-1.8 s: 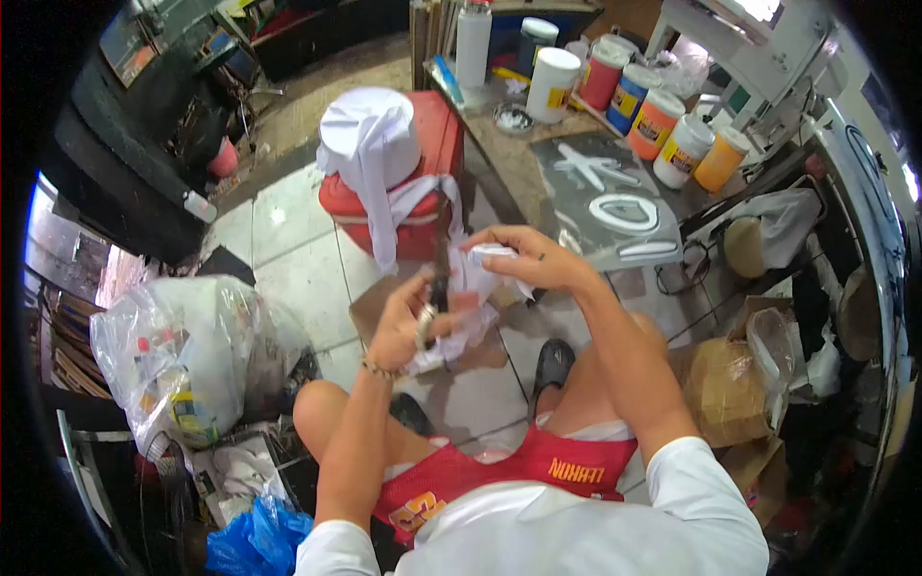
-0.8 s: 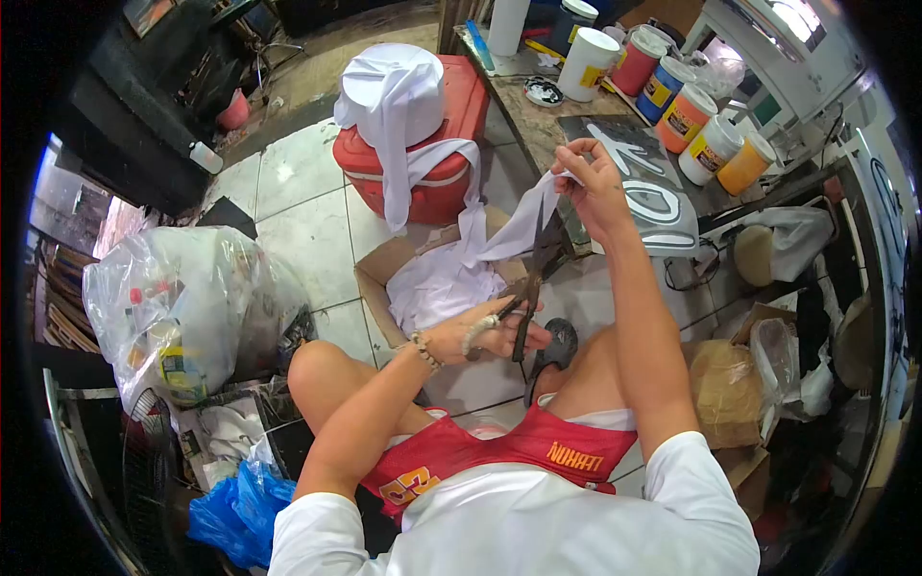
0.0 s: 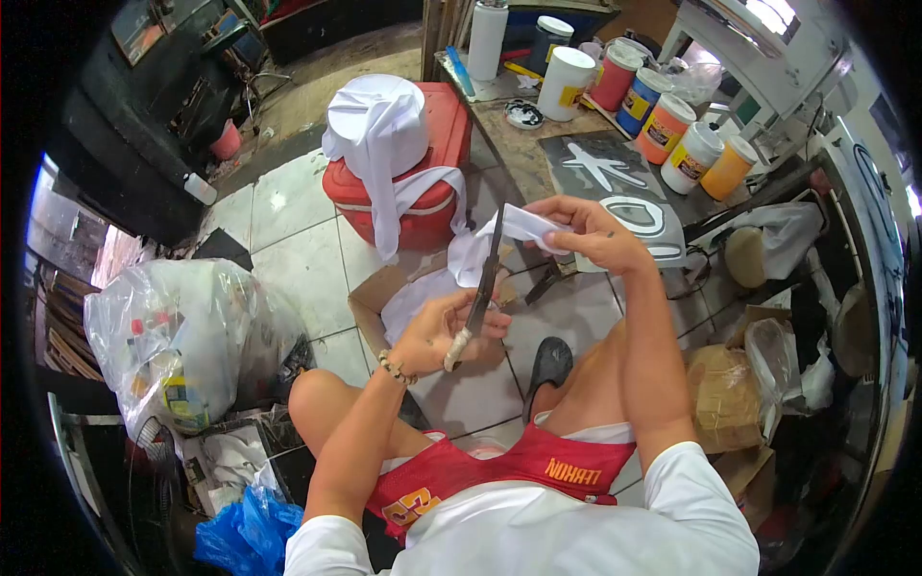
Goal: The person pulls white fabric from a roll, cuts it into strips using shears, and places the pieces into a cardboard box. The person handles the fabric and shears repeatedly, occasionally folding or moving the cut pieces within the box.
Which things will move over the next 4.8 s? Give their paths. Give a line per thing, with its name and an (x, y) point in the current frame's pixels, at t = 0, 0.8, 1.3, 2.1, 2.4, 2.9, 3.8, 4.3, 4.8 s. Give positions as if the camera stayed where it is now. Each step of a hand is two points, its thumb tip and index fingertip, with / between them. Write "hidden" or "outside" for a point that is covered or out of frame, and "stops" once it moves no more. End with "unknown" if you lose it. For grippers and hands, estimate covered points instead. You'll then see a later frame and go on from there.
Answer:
large metal shears: (484, 288) (483, 286) (478, 276) (348, 224) (420, 255) (501, 287) (491, 290) stops
long white fabric strip: (493, 236) (486, 241) (484, 240) (447, 250) (462, 246) (489, 247) (511, 229) (509, 226) (495, 225)
left hand: (489, 349)/(498, 291) (489, 359)/(498, 292) (494, 344)/(494, 287) (388, 284)/(379, 230) (436, 324)/(441, 261) (495, 335)/(521, 307) (493, 353)/(503, 300) stops
right hand: (544, 236)/(524, 209) (499, 249)/(472, 238) (493, 250)/(469, 243) (416, 289)/(429, 269) (485, 187)/(493, 195) (537, 196)/(551, 182) (562, 231)/(547, 236) (528, 229)/(519, 235) (515, 218)/(488, 211)

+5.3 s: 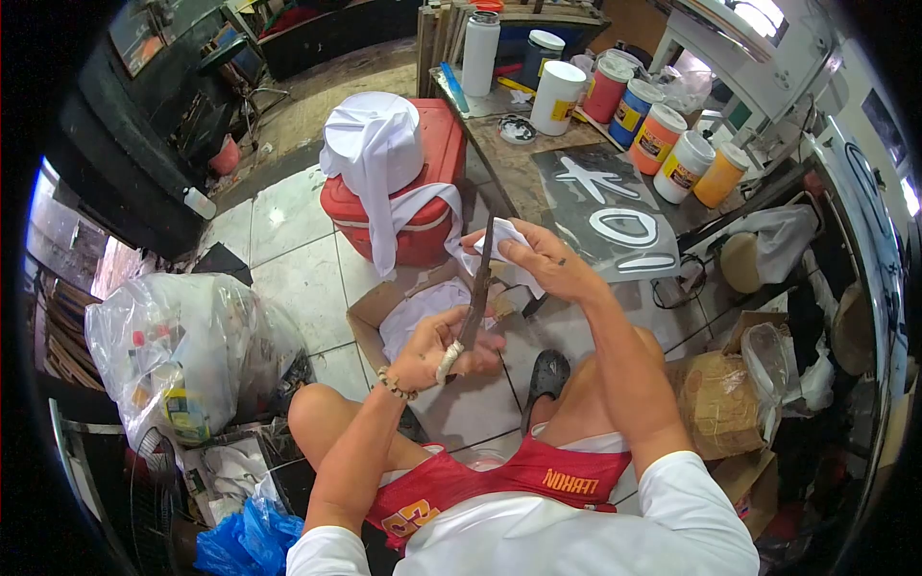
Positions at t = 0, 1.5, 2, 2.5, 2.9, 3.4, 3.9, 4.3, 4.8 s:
large metal shears: (477, 300) (349, 249) (343, 245) (418, 266) (480, 295) (471, 290) (460, 292) (476, 308) (474, 304)
long white fabric strip: (480, 245) (428, 247) (428, 247) (442, 257) (503, 230) (480, 235) (482, 235) (493, 251) (489, 241)
left hand: (483, 365)/(491, 311) (374, 289)/(354, 265) (372, 287)/(351, 264) (441, 307)/(432, 277) (471, 372)/(499, 317) (477, 358)/(497, 299) (471, 360)/(476, 296) (481, 375)/(489, 313) (476, 376)/(492, 311)
right hand: (498, 242)/(472, 237) (388, 334)/(394, 317) (400, 265)/(405, 246) (455, 267)/(441, 246) (552, 196)/(541, 169) (519, 233)/(506, 200) (526, 234)/(510, 204) (505, 254)/(503, 255) (500, 248)/(476, 231)

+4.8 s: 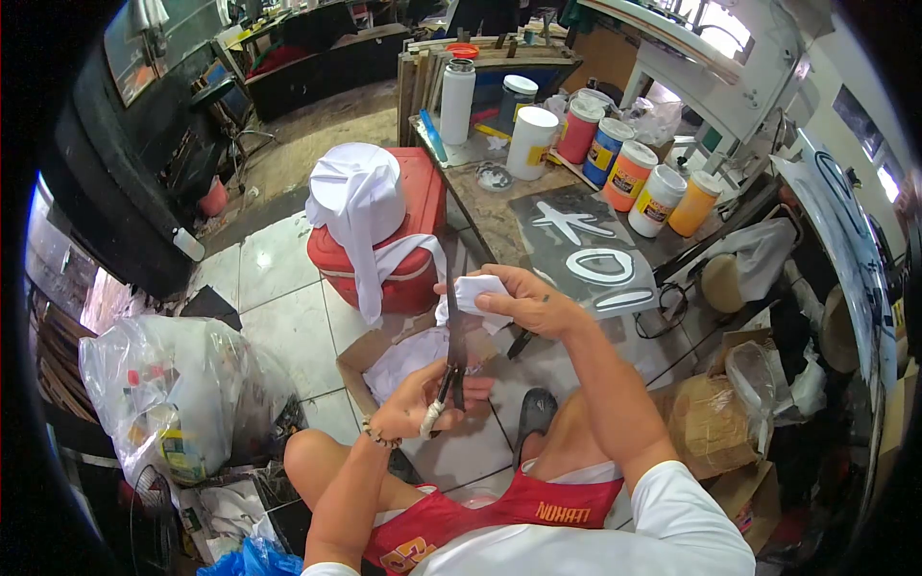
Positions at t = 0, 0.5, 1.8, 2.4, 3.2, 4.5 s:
large metal shears: (457, 353) (451, 345) (405, 315) (462, 340) (462, 350) (446, 344)
long white fabric strip: (468, 294) (459, 297) (446, 298) (472, 294) (472, 286) (446, 309)
left hand: (462, 419)/(474, 358) (461, 410)/(465, 348) (418, 380)/(418, 333) (469, 403)/(479, 352) (473, 407)/(473, 358) (461, 393)/(462, 344)
right hand: (477, 301)/(455, 285) (467, 307)/(457, 302) (446, 256)/(453, 250) (500, 292)/(497, 259) (487, 295)/(474, 283) (459, 319)/(437, 311)

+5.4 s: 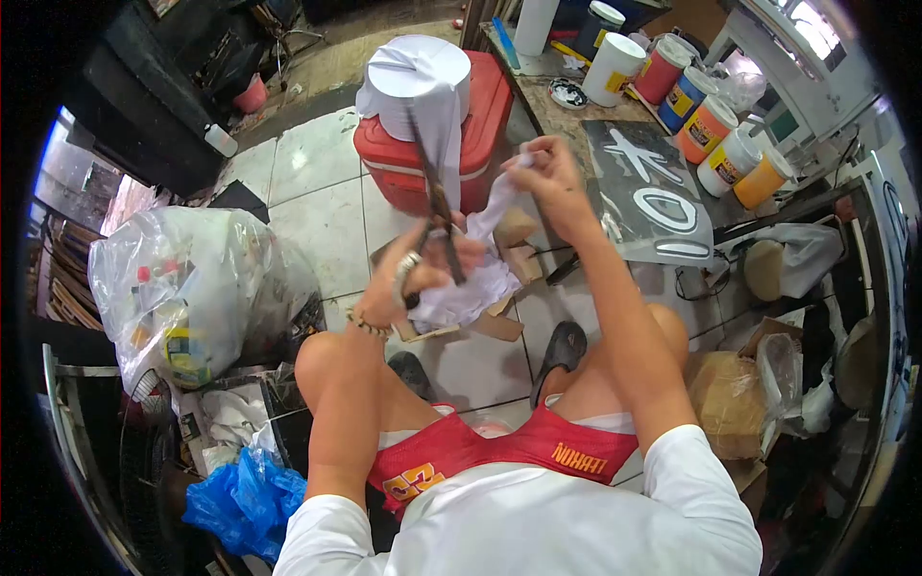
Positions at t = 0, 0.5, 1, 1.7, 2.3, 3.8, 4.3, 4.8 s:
large metal shears: (438, 204) (531, 255) (509, 252) (518, 249) (511, 248) (530, 251) (510, 254) (518, 248)
long white fabric strip: (493, 209) (542, 197) (543, 180) (515, 204) (506, 214) (522, 206) (535, 191) (535, 195)
left hand: (450, 266)/(461, 217) (525, 273)/(547, 272) (514, 315)/(527, 255) (514, 336)/(533, 263) (511, 324)/(526, 257) (525, 296)/(544, 268) (515, 326)/(524, 254) (512, 337)/(537, 265)
right hand: (513, 167)/(527, 146) (594, 182)/(601, 147) (597, 192)/(589, 144) (544, 206)/(520, 194) (530, 213)/(503, 208) (579, 185)/(576, 156) (582, 207)/(562, 171) (570, 196)/(548, 184)

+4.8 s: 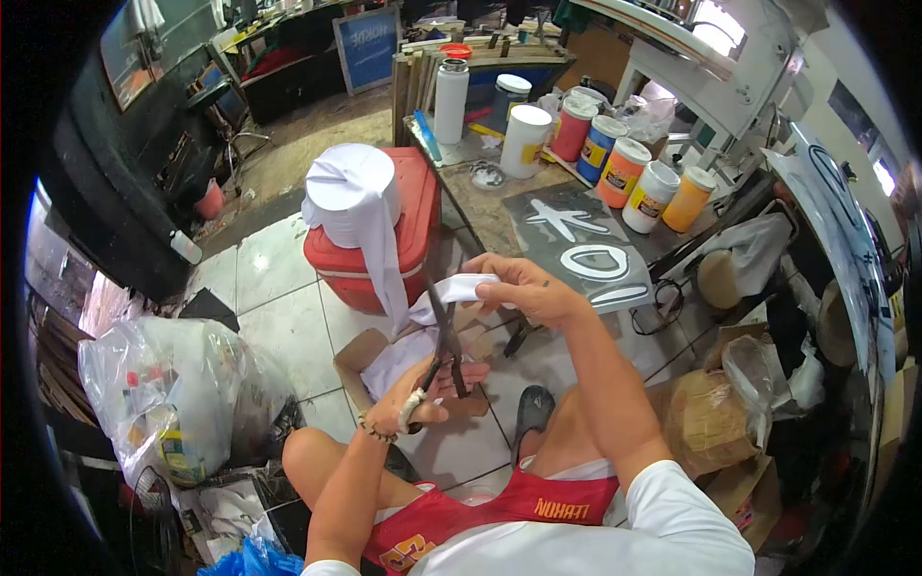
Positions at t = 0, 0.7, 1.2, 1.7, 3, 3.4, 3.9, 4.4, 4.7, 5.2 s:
large metal shears: (445, 338) (437, 337) (440, 341) (336, 301) (449, 350) (448, 342) (438, 338) (440, 338) (400, 333) (334, 309)
long white fabric strip: (449, 291) (450, 306) (439, 303) (385, 310) (453, 295) (452, 286) (448, 298) (448, 302) (443, 313) (395, 284)
left hand: (450, 414)/(468, 348) (455, 410)/(459, 337) (453, 393)/(450, 343) (375, 345)/(364, 303) (463, 405)/(466, 352) (463, 407)/(466, 355) (454, 411)/(458, 338) (458, 388)/(456, 340) (428, 373)/(418, 323) (370, 351)/(356, 302)
right hand: (478, 286)/(461, 278) (456, 308)/(438, 309) (456, 307)/(435, 303) (394, 337)/(398, 327) (485, 306)/(468, 282) (465, 286)/(450, 276) (448, 305)/(441, 306) (450, 313)/(432, 306) (447, 319)/(435, 305) (400, 320)/(409, 306)

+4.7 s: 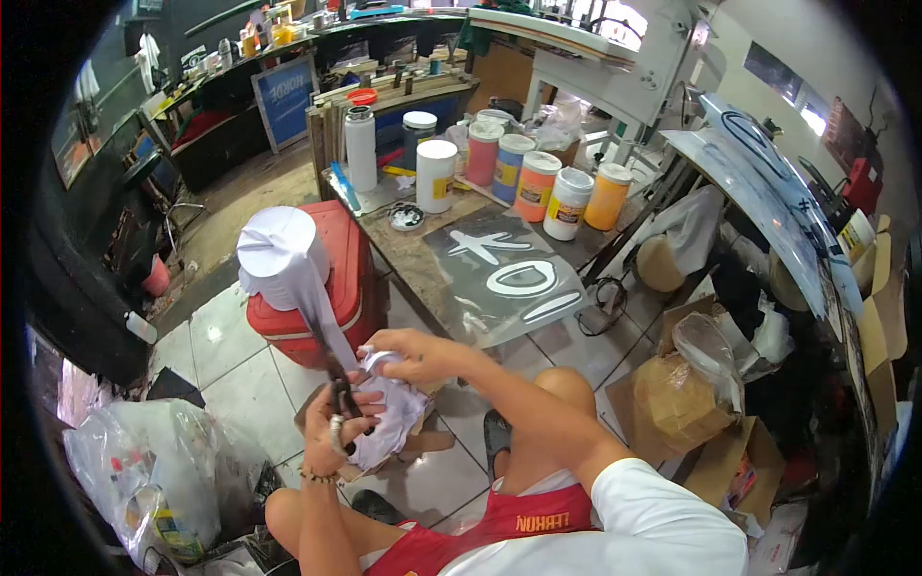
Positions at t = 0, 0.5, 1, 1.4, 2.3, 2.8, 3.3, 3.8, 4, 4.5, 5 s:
large metal shears: (339, 386) (277, 374) (413, 391) (374, 385) (378, 388) (373, 378) (373, 379) (269, 368) (268, 369) (335, 382) (246, 381)
long white fabric strip: (375, 360) (329, 340) (385, 334) (370, 331) (375, 345) (371, 350) (368, 346) (330, 344) (330, 344) (341, 362) (338, 368)
left hand: (369, 419)/(355, 374) (315, 407)/(296, 364) (419, 449)/(430, 402) (392, 427)/(392, 379) (401, 453)/(398, 386) (400, 438)/(388, 377) (396, 427)/(385, 388) (308, 394)/(285, 363) (307, 394)/(284, 365) (333, 382)/(348, 376) (273, 382)/(267, 374)
right hand: (379, 366)/(367, 354) (340, 373)/(346, 359) (406, 289)/(415, 270) (416, 334)/(399, 303) (382, 355)/(363, 345) (378, 358)/(363, 356) (380, 356)/(372, 354) (345, 427)/(346, 403) (341, 416)/(352, 390) (354, 394)/(364, 379) (415, 372)/(397, 352)

